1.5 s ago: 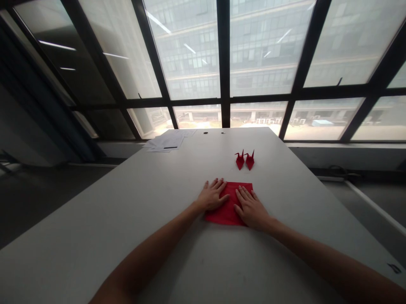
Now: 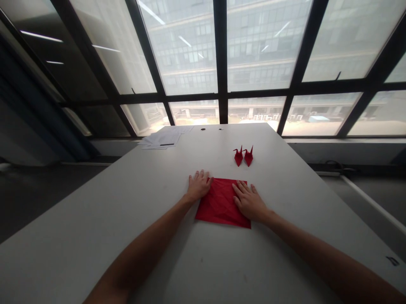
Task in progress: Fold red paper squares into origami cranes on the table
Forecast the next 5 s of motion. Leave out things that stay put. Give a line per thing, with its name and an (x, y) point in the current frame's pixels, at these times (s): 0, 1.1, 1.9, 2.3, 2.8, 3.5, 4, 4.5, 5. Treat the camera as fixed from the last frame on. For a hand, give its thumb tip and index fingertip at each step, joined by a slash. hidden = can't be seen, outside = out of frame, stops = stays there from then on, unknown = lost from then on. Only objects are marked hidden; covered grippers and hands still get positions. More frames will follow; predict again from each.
red paper square: (224, 201) (205, 210) stops
red origami crane paper: (239, 157) (234, 157) (238, 170) (243, 169) (243, 171) (241, 173) (247, 176) (248, 175) (242, 173)
left hand: (215, 180)/(212, 173) (218, 168)/(216, 163) (229, 165)/(229, 165) (235, 170)/(233, 168) (239, 172)/(235, 171) (238, 171)/(238, 168) (240, 171)/(241, 167) (248, 183)/(244, 175) (242, 174)/(238, 171)
right hand: (235, 197)/(233, 185) (236, 149)/(236, 151) (250, 167)/(249, 169) (252, 168)/(253, 168) (250, 169)/(251, 167) (251, 170)/(250, 168) (251, 168)/(250, 169) (253, 167)/(253, 168) (245, 171)/(243, 173)

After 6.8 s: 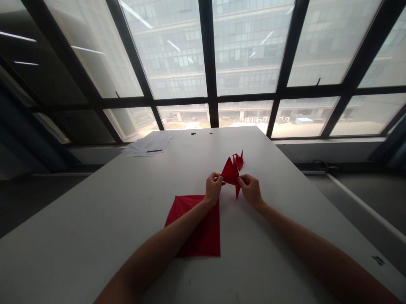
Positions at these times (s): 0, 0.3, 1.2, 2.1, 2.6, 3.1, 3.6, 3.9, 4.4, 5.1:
red origami crane paper: (232, 175) (232, 179) (233, 179) (235, 180) (236, 181) (236, 181) (243, 174) (242, 180) (232, 178) (231, 175)
left hand: (222, 177)/(222, 178) (228, 178)/(228, 175) (228, 180)/(229, 182) (230, 182)/(231, 184) (230, 181)/(231, 183) (228, 179)/(228, 181) (236, 184)/(236, 185) (225, 171)/(229, 178) (226, 173)/(223, 171) (231, 183)/(229, 173)
right hand: (237, 177)/(237, 180) (235, 179)/(234, 181) (236, 180)/(237, 179) (243, 177)/(242, 180) (244, 179)/(239, 178) (240, 176)/(242, 174) (251, 168)/(251, 168) (249, 172)/(246, 173) (245, 174)/(243, 175) (234, 180)/(235, 178)

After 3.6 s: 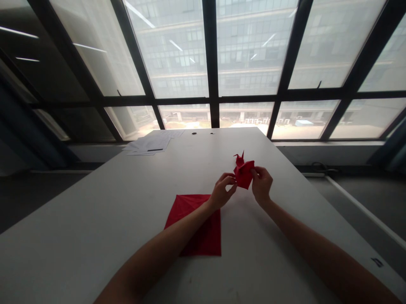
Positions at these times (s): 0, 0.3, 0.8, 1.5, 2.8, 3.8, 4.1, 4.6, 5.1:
red origami crane paper: (244, 175) (243, 181) (233, 178) (232, 176) (232, 177) (234, 178) (235, 176) (236, 178) (235, 175)
left hand: (237, 184)/(236, 185) (227, 171)/(230, 179) (227, 174)/(224, 171) (232, 183)/(230, 173) (232, 182)/(231, 179) (230, 178)/(227, 174) (229, 178)/(228, 174) (233, 179)/(231, 178) (230, 177)/(231, 176)
right hand: (252, 169)/(252, 169) (250, 172)/(247, 173) (246, 175)/(244, 175) (235, 180)/(236, 178) (238, 179)/(236, 178) (239, 179)/(239, 171) (240, 178)/(238, 177) (239, 179)/(238, 177) (245, 174)/(243, 173)

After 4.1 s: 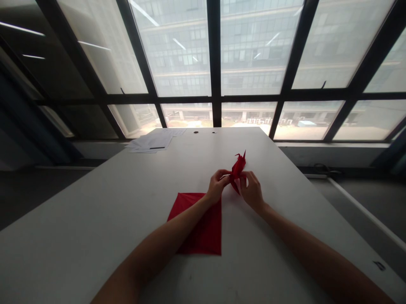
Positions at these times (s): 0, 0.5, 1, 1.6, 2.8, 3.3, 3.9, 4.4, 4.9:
right hand: (241, 178)/(239, 176) (240, 178)/(239, 176) (246, 174)/(244, 172) (242, 177)/(241, 177) (245, 176)/(243, 176) (256, 168)/(253, 173) (245, 176)/(242, 177) (255, 167)/(253, 175) (247, 175)/(246, 177)

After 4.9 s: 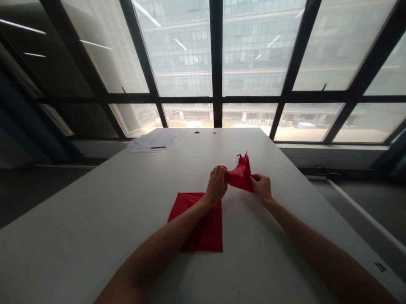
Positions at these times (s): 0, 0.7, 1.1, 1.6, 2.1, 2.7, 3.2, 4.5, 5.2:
red origami crane paper: (240, 177) (235, 172) (234, 174) (242, 168) (192, 212) (190, 220) (195, 221) stops
red origami crane paper: (242, 159) (242, 159) (242, 159) (242, 159) (242, 159) (242, 159) (242, 159) (242, 159) (239, 172)
left hand: (227, 173)/(229, 175) (220, 170)/(219, 172) (214, 167)/(213, 168) (210, 156)/(215, 160) (187, 200)/(182, 184) (191, 214)/(190, 196) (186, 210)/(183, 193) (207, 217)/(208, 198) (234, 167)/(233, 169)
right hand: (248, 176)/(247, 178) (249, 172)/(249, 176) (252, 172)/(252, 175) (246, 172)/(244, 172) (195, 227)/(192, 215) (198, 227)/(203, 203) (218, 217)/(220, 198) (246, 159)/(247, 156) (242, 168)/(242, 169)

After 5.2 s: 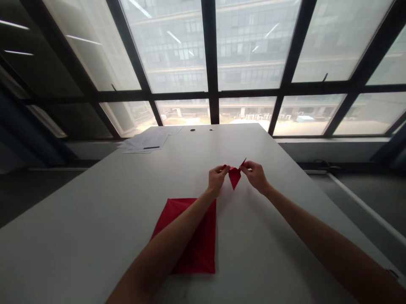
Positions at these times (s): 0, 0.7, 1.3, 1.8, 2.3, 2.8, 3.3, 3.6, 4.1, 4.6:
red origami crane paper: (235, 175) (237, 173) (231, 169) (238, 170) (247, 171) (244, 172) (242, 174) (242, 174) (240, 176) (241, 172)
left hand: (231, 167)/(231, 169) (231, 173)/(232, 173) (225, 172)/(228, 170) (232, 172)/(237, 173) (236, 174)/(239, 174) (237, 175)/(239, 175) (235, 174)/(236, 175) (235, 173)/(237, 172) (234, 173)/(236, 173) (233, 170)/(236, 170)
right hand: (240, 168)/(240, 169) (248, 174)/(252, 166) (238, 179)/(240, 181) (242, 176)/(242, 166) (249, 169)/(247, 171) (247, 169)/(244, 170) (246, 169)/(244, 173) stops

